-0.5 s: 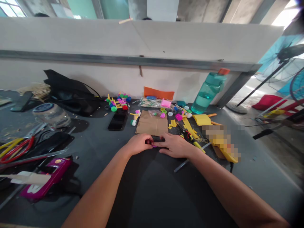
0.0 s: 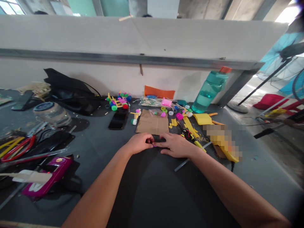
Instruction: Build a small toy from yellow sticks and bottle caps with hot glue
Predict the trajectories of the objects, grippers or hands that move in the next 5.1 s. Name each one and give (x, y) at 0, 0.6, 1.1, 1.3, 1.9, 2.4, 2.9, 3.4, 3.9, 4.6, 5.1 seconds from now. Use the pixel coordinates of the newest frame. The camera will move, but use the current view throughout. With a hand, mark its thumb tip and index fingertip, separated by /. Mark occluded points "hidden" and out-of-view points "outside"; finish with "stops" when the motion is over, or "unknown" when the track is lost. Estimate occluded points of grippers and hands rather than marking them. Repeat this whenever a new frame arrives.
purple bottle cap: (154, 145) (154, 145) (155, 145) (155, 145) (154, 144) (155, 144) (155, 144) (154, 144) (155, 144) (157, 140) (159, 138)
left hand: (153, 146)/(153, 143) (152, 147)/(153, 144) (153, 147)/(153, 143) (153, 146)/(153, 142) (152, 147)/(153, 142) (152, 145)/(153, 142) (152, 145)/(153, 142) (151, 145)/(153, 143) (152, 145)/(153, 142) (156, 140)/(157, 140) (158, 136)/(156, 140)
right hand: (162, 152)/(153, 145) (161, 154)/(153, 145) (162, 155)/(154, 144) (162, 155)/(154, 144) (162, 155)/(154, 145) (162, 155)/(154, 144) (162, 155)/(154, 143) (162, 155)/(154, 145) (159, 147)/(156, 139) (160, 138)/(161, 144) (159, 139)/(159, 137)

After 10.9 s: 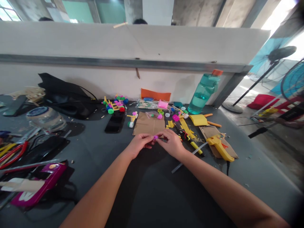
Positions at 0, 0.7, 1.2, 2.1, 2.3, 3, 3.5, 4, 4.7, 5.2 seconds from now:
purple bottle cap: (155, 137) (152, 147) (151, 148) (150, 148) (150, 148) (151, 148) (150, 149) stops
left hand: (154, 137)/(157, 139) (147, 138)/(147, 140) (147, 139)/(147, 141) (147, 139)/(147, 141) (147, 139)/(147, 141) (147, 138)/(147, 141) (147, 138)/(146, 141) (145, 138)/(146, 141) (146, 138)/(146, 141) (144, 135)/(144, 138)
right hand: (158, 139)/(156, 137) (156, 147)/(154, 144) (154, 149)/(152, 146) (157, 161)/(148, 148) (157, 161)/(148, 148) (153, 150)/(152, 148) (151, 152)/(150, 149) (151, 158)/(146, 150) (152, 166)/(145, 147) (148, 155)/(153, 150)

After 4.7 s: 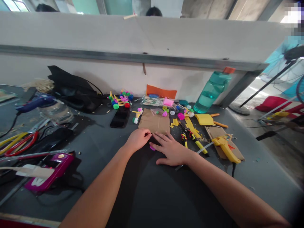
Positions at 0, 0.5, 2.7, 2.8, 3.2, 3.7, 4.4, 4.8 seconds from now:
purple bottle cap: (152, 148) (153, 147) (156, 132) (157, 131) (156, 128) (160, 129) stops
yellow hot glue gun: (224, 146) (224, 146) (238, 136) (231, 133) (184, 136) (180, 141) (179, 143) (179, 143)
left hand: (151, 134)/(151, 137) (149, 131)/(149, 134) (155, 130)/(155, 133) (155, 130)/(155, 133) (155, 128)/(154, 131) (158, 129)/(158, 131) stops
right hand: (156, 162)/(150, 143) (153, 151)/(157, 146) (226, 144)/(231, 138) (218, 140)/(220, 135) (179, 143)/(176, 142) (175, 146)/(171, 150) (173, 147)/(171, 154) (172, 148)/(172, 156)

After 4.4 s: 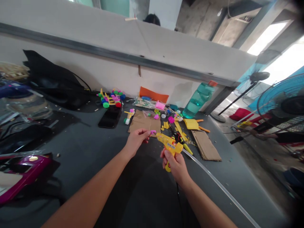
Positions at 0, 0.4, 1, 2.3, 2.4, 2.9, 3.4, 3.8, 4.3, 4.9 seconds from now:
purple bottle cap: (153, 132) (153, 132) (152, 131) (152, 132) (152, 132) (148, 128) (136, 121) (146, 128) (155, 138) (152, 137)
yellow hot glue gun: (170, 145) (170, 146) (170, 145) (170, 144) (170, 144) (171, 144) (210, 138) (207, 143) (209, 147) (209, 147)
left hand: (152, 132)/(151, 134) (152, 132)/(151, 135) (151, 132)/(150, 134) (151, 132)/(150, 134) (151, 131)/(150, 134) (145, 128)/(145, 130) (134, 123)/(137, 121) (143, 129)/(143, 129) (153, 137)/(152, 139) (148, 132)/(148, 134)
right hand: (164, 149)/(162, 156) (164, 150)/(162, 158) (164, 150)/(163, 159) (164, 149)/(163, 158) (164, 149)/(163, 157) (164, 149)/(162, 151) (203, 143)/(207, 143) (209, 149)/(213, 147) (165, 135)/(161, 139) (156, 136)/(156, 136)

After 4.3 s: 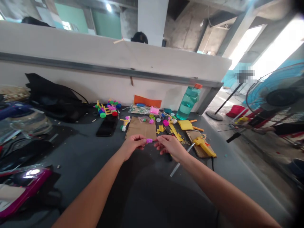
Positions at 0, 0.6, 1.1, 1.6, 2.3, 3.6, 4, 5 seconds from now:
purple bottle cap: (149, 141) (146, 140) (154, 130) (164, 121) (152, 138) stops
yellow stick toy frame with bottle cap wheels: (125, 123) (125, 123) (125, 123) (136, 127) (143, 139) stops
left hand: (147, 140)/(147, 142) (142, 136)/(143, 138) (127, 130)/(122, 125) (130, 131)/(129, 127) (137, 141)/(139, 136) (138, 142)/(139, 138) stops
right hand: (157, 137)/(155, 141) (150, 139)/(150, 139) (157, 131)/(157, 130) (163, 125)/(163, 124) (157, 138)/(153, 138) (155, 138)/(153, 138) stops

